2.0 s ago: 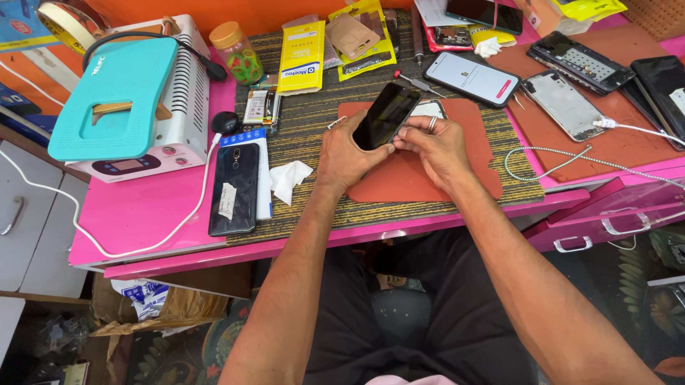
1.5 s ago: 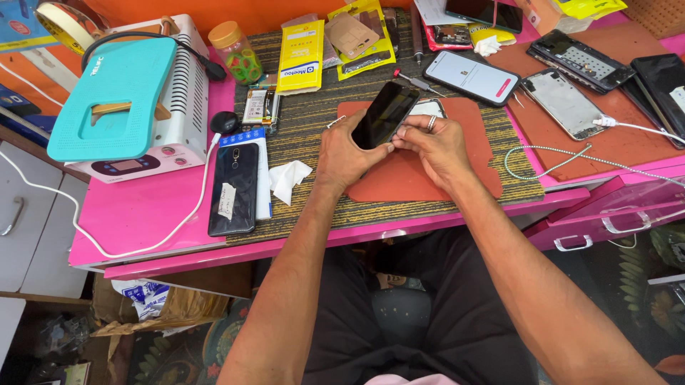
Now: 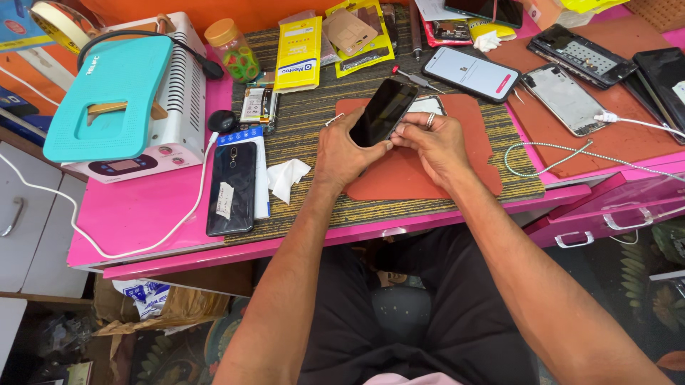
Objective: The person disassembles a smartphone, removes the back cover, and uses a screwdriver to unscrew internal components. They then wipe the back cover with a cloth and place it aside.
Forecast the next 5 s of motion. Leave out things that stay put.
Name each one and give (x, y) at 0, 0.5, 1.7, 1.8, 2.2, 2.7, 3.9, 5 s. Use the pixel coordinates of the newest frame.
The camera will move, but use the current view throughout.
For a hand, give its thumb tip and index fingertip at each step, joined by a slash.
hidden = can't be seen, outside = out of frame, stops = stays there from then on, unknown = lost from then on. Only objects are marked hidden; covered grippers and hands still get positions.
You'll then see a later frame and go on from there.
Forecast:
left hand: (391, 147)/(367, 108) (390, 149)/(368, 108) (388, 149)/(369, 111) (390, 148)/(370, 109) (385, 137)/(360, 101) (391, 122)/(330, 77) (367, 121)/(339, 91) (368, 128)/(344, 94)
right hand: (403, 126)/(399, 120) (406, 125)/(402, 121) (402, 127)/(399, 122) (402, 127)/(400, 121) (405, 122)/(399, 114) (388, 148)/(390, 103) (391, 143)/(391, 125) (392, 147)/(391, 126)

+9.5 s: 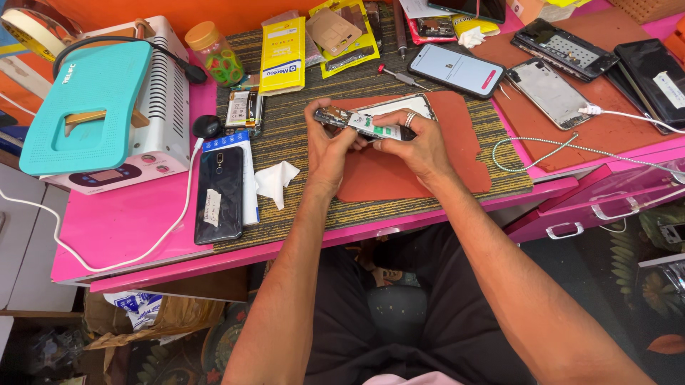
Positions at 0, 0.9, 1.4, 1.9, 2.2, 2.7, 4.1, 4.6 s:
black smartphone with exposed battery: (364, 124) (375, 104) (373, 107) (373, 103) (372, 101) (369, 107) (462, 109) (425, 125)
left hand: (352, 127)/(328, 98) (355, 120)/(357, 124) (353, 121)/(355, 128) (360, 123)/(348, 122) (349, 116)/(351, 119) (337, 116)/(335, 115) (347, 115)/(366, 136) (343, 110)/(363, 128)
right hand: (379, 147)/(376, 126) (422, 93)/(386, 104) (418, 96)/(391, 101) (412, 100)/(395, 99) (411, 101)/(394, 97) (409, 106)/(403, 101) (495, 115)/(453, 104) (448, 128)/(432, 137)

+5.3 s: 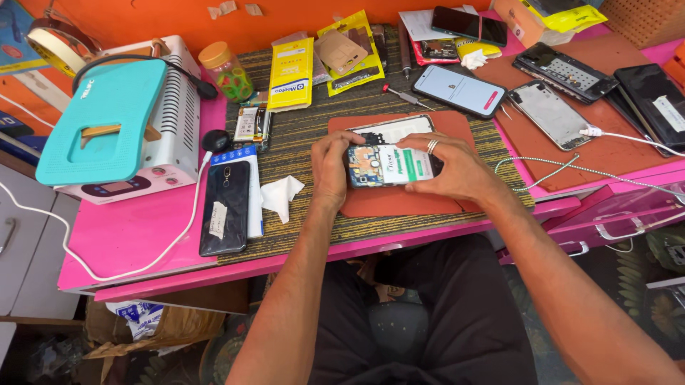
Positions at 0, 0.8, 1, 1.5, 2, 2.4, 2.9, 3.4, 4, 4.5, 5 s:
black smartphone with exposed battery: (394, 165) (398, 175) (412, 176) stops
left hand: (344, 140)/(360, 143) (344, 138)/(353, 133) (345, 145)/(346, 134) (335, 143)/(311, 127) (326, 151)/(328, 144) (373, 137)/(378, 123) outside (401, 383)/(405, 374) outside outside outside/(387, 383)
right hand: (410, 191)/(399, 145) (413, 176)/(414, 153) (480, 124)/(478, 119) (464, 132)/(459, 124) (463, 131)/(459, 122) (464, 130)/(459, 122) (465, 129)/(461, 120) stops

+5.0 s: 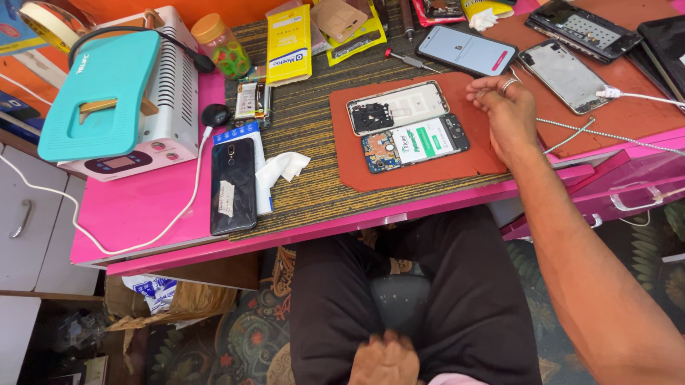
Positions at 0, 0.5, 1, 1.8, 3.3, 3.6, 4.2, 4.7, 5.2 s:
black plastic motherboard cover: (371, 117) (371, 117) (371, 117) (371, 117) (384, 118) (386, 116) (373, 117) (383, 117) (410, 110)
left hand: (397, 364)/(394, 355) (406, 371)/(397, 356) (402, 372)/(404, 362) (419, 173)/(404, 139) (372, 119)/(378, 104) (378, 118)/(382, 105) (432, 181)/(416, 139) (374, 131)/(361, 114) (402, 114)/(393, 102)

